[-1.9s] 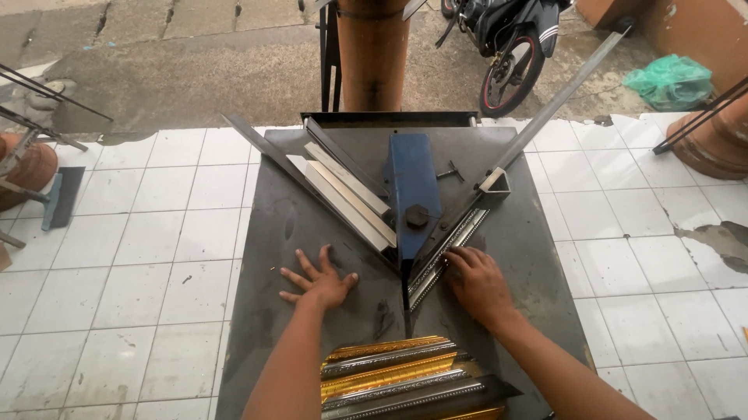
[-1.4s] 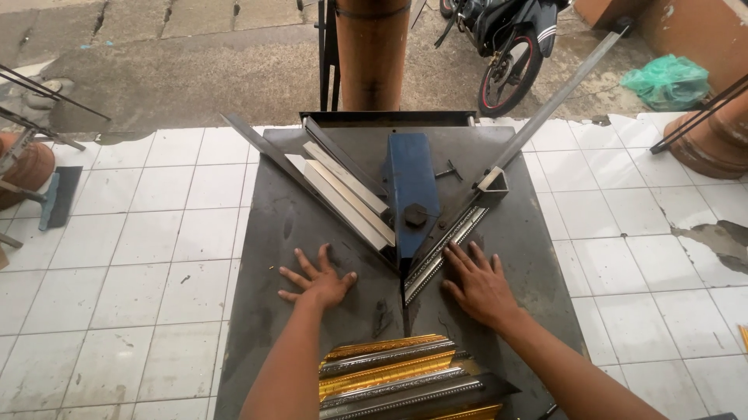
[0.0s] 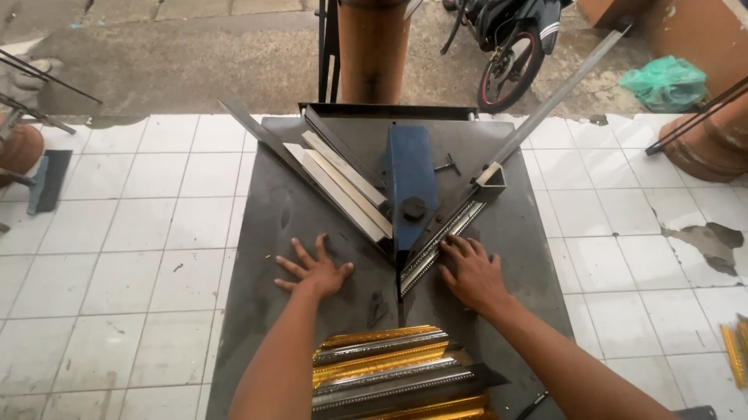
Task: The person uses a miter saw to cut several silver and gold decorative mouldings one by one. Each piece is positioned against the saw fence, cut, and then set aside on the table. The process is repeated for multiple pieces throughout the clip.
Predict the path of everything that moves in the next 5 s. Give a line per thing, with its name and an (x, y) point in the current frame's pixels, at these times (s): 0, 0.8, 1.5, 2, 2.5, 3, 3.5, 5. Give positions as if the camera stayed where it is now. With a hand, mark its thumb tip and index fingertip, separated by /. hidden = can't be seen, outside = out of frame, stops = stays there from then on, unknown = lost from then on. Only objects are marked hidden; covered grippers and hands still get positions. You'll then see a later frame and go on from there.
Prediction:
silver decorative moulding: (442, 249) (450, 256) (442, 251) (442, 252) (442, 251) (439, 215) (442, 242) (442, 245)
left hand: (351, 263)/(319, 236) (353, 265)/(322, 240) (352, 266)/(320, 241) (351, 266)/(321, 240) (350, 265)/(320, 239) (352, 228)/(323, 205) (352, 258)/(321, 233) (354, 260)/(322, 235)
right hand: (443, 268)/(440, 244) (448, 275)/(441, 270) (438, 281)/(432, 259) (439, 282)/(434, 254) (447, 281)/(434, 252) (448, 238)/(430, 220) (443, 268)/(429, 249) (442, 275)/(435, 251)

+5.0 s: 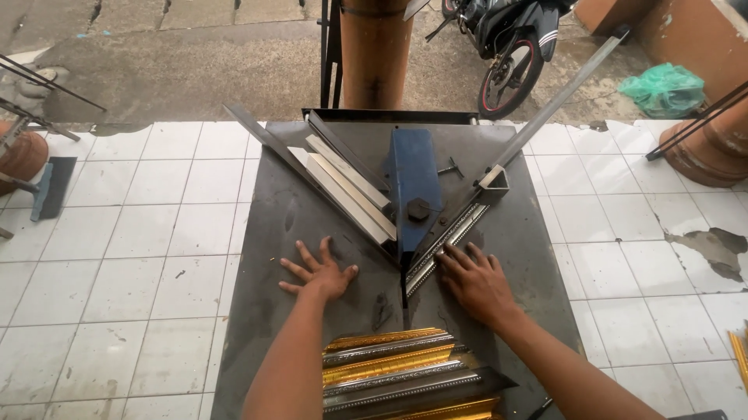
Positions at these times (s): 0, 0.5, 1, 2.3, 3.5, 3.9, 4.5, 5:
metal fence stop block: (494, 180) (494, 180) (494, 180) (494, 180) (518, 183) (500, 188) (494, 185) (491, 195)
left hand: (356, 265)/(324, 239) (354, 269)/(324, 243) (354, 271)/(323, 245) (318, 266)/(314, 286) (497, 274)/(464, 254) stops
right hand: (445, 279)/(439, 256) (443, 285)/(436, 259) (443, 284)/(437, 263) (463, 283)/(437, 255) (459, 187)/(472, 184) (463, 179)/(472, 180) (476, 164)/(474, 162) (454, 181)/(458, 179)

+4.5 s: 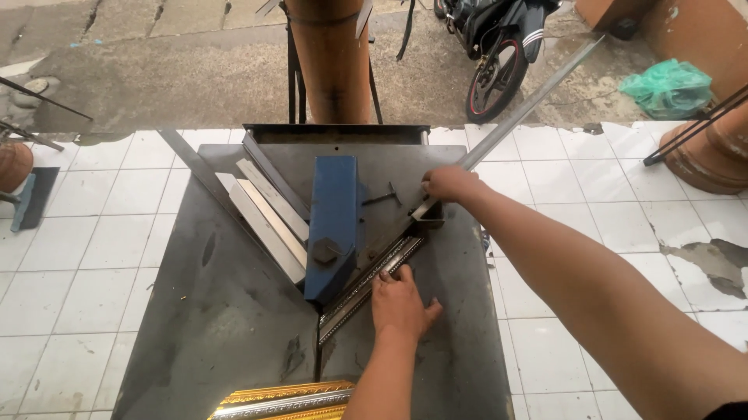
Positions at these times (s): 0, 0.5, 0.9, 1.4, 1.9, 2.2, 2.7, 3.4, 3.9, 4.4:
silver decorative moulding: (370, 287) (372, 287) (372, 287) (370, 289) (371, 285) (372, 286) (370, 287) (418, 318) (427, 364) (427, 364)
metal fence stop block: (428, 212) (418, 225) (415, 225) (417, 223) stops
right hand: (423, 184)/(427, 180) (395, 204)/(405, 200) (392, 225)/(410, 206) (393, 230)/(411, 212) (411, 202)/(427, 201) (405, 204)/(425, 204) (420, 211)/(429, 206) (439, 323)/(444, 318) (368, 393)/(368, 368) outside

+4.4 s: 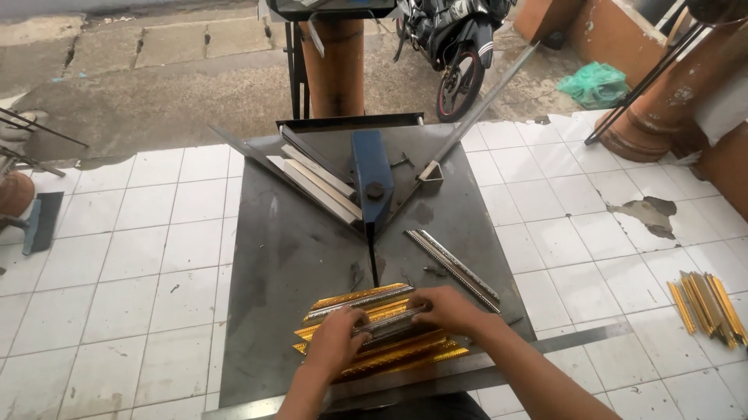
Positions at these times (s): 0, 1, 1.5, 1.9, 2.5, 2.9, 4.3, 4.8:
silver decorative moulding: (453, 268) (470, 270) (477, 272) (472, 247) (480, 263) stops
silver decorative moulding: (386, 323) (454, 280) (458, 273) (344, 270) (331, 256) (334, 239) (331, 231) (324, 263)
left hand: (370, 337)/(366, 328) (459, 278)/(445, 275) (459, 270)/(446, 267) (332, 272)/(342, 261) (321, 254)/(333, 242) (360, 290)/(363, 275) (354, 271)/(344, 240) (341, 268)/(345, 259)
right hand: (414, 321)/(410, 311) (475, 286)/(477, 284) (485, 284)/(489, 281) (459, 261)/(459, 256) (381, 274)/(387, 280) (394, 258)/(400, 264) (413, 262)/(418, 243) (405, 256)/(409, 244)

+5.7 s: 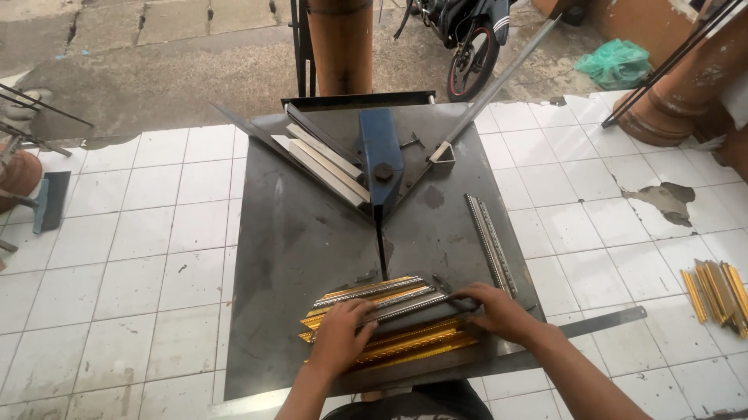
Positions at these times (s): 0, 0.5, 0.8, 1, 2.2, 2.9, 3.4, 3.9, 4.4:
silver decorative moulding: (415, 321) (421, 283) (337, 249) (304, 256) (336, 211) (333, 180) (335, 206) (319, 250) (383, 244)
left hand: (374, 322)/(374, 305) (392, 303)/(399, 299) (343, 264)/(343, 256) (320, 260)/(315, 261) (356, 241)/(340, 212) (344, 211)/(338, 184) (351, 239)/(340, 208) (329, 252)/(339, 243) (366, 247)/(352, 237)
right hand: (467, 319)/(451, 298) (485, 216)/(482, 240) (397, 280)/(387, 268) (391, 302)/(377, 293) (414, 244)/(425, 215) (411, 211)/(419, 189) (414, 238)/(424, 210) (409, 230)/(403, 227) (424, 216)/(422, 221)

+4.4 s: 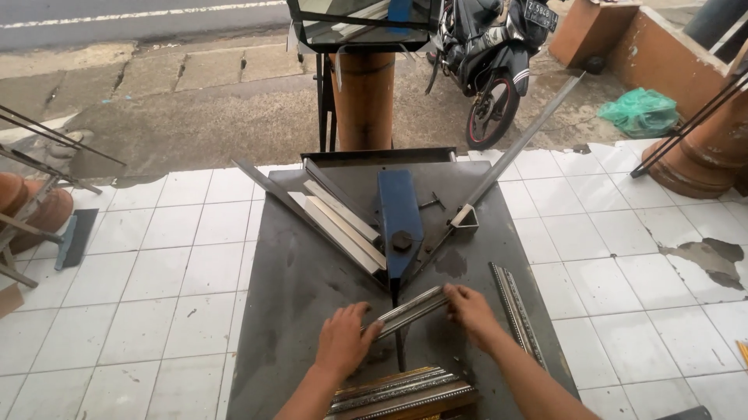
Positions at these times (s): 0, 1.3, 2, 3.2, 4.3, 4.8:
silver decorative moulding: (400, 316) (422, 288) (426, 284) (421, 257) (438, 280) (438, 280)
small moulding offcuts: (353, 370) (353, 370) (353, 370) (353, 370) hidden (337, 367)
small moulding offcuts: hidden (462, 371) (462, 371) (462, 371) hidden (471, 339)
left hand: (382, 321)/(367, 307) (332, 325)/(322, 299) (332, 325)/(321, 300) (333, 296)/(324, 275) (379, 355)/(387, 344) (335, 372)/(340, 360)
right hand: (445, 288)/(442, 291) (430, 305)/(428, 274) (430, 310)/(431, 275) (439, 273)/(427, 251) (458, 361)/(440, 344) (469, 351)/(466, 344)

